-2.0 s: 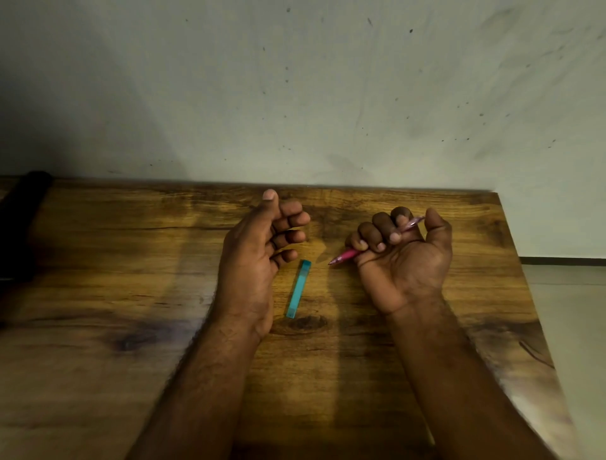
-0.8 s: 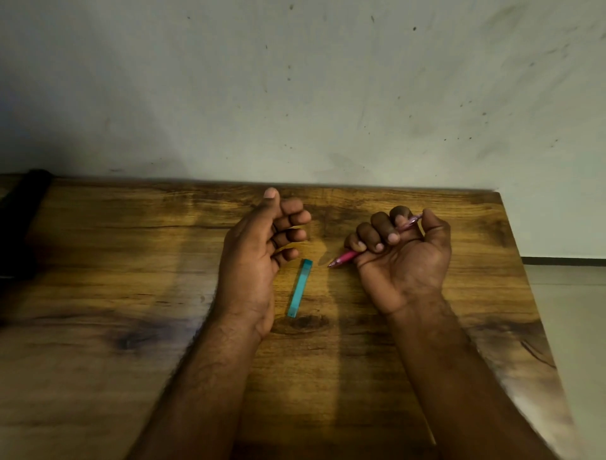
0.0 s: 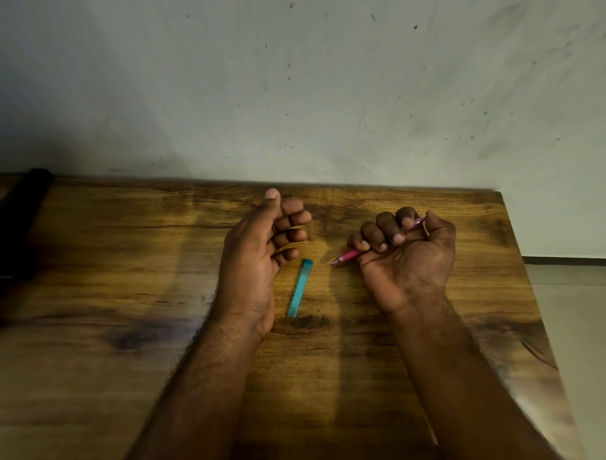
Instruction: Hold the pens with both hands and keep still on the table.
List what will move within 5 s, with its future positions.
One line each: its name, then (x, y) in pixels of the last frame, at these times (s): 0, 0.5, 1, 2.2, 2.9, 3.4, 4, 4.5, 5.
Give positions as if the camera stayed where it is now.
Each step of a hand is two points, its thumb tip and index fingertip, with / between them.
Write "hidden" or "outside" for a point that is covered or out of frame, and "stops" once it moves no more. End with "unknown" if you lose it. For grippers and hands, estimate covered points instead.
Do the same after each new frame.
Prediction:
pink mechanical pencil: (379, 241) (385, 237) (388, 234) (386, 227) (388, 233) (385, 236) (383, 237) (383, 238) (380, 241)
right hand: (425, 210)/(406, 225) (435, 208)/(411, 226) (438, 205)/(412, 225) (417, 198)/(392, 222) (438, 203)/(415, 223) (435, 207)/(413, 225) (432, 208)/(410, 226) (432, 208)/(413, 228) (426, 205)/(411, 230)

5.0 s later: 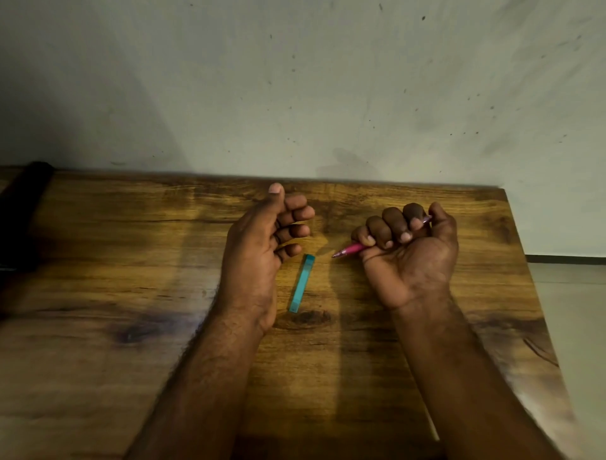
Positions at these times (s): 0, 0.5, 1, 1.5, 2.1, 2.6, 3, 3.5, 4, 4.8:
left hand: (275, 188)/(307, 200) (275, 189)/(308, 200) (275, 189)/(307, 201) (274, 189)/(306, 201) (314, 244)/(307, 216) (324, 252)/(314, 225) (319, 253)/(315, 227) (323, 254)/(317, 230) (325, 255)/(317, 231) (308, 245)/(307, 226)
right hand: (429, 201)/(414, 226) (433, 201)/(412, 230) (430, 202)/(417, 234) (436, 199)/(413, 232) (438, 201)/(423, 229) (438, 200)/(424, 228) (437, 201)/(428, 228) (434, 200)/(425, 227) stops

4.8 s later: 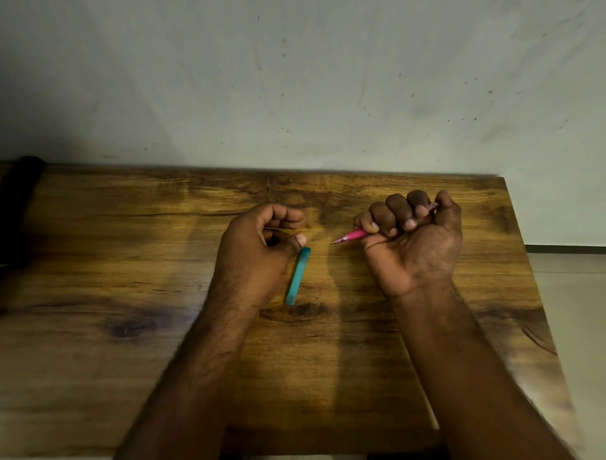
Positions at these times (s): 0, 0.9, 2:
pink mechanical pencil: (384, 224) (353, 245) (349, 250)
teal pencil lead case: (297, 276) (301, 262) (303, 263)
left hand: (304, 236)/(302, 217) (309, 241)/(299, 228) (308, 244)/(301, 233)
right hand: (435, 189)/(419, 215) (341, 210)/(346, 196) (338, 216)/(351, 226)

